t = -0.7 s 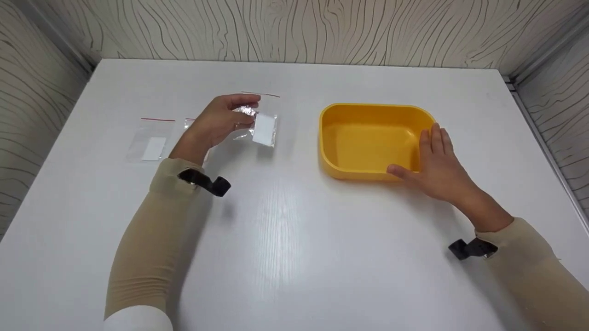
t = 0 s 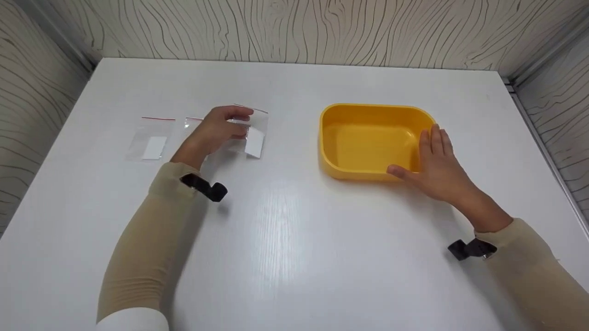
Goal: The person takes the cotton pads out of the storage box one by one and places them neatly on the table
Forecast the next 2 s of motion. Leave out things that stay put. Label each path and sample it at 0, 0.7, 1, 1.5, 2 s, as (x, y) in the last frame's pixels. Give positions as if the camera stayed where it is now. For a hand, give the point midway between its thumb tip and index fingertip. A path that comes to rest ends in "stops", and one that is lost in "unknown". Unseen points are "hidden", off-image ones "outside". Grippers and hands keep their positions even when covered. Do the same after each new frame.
clear zip bag with white cotton pad: (248, 132) (243, 138) stops
left hand: (256, 131) (253, 140) stops

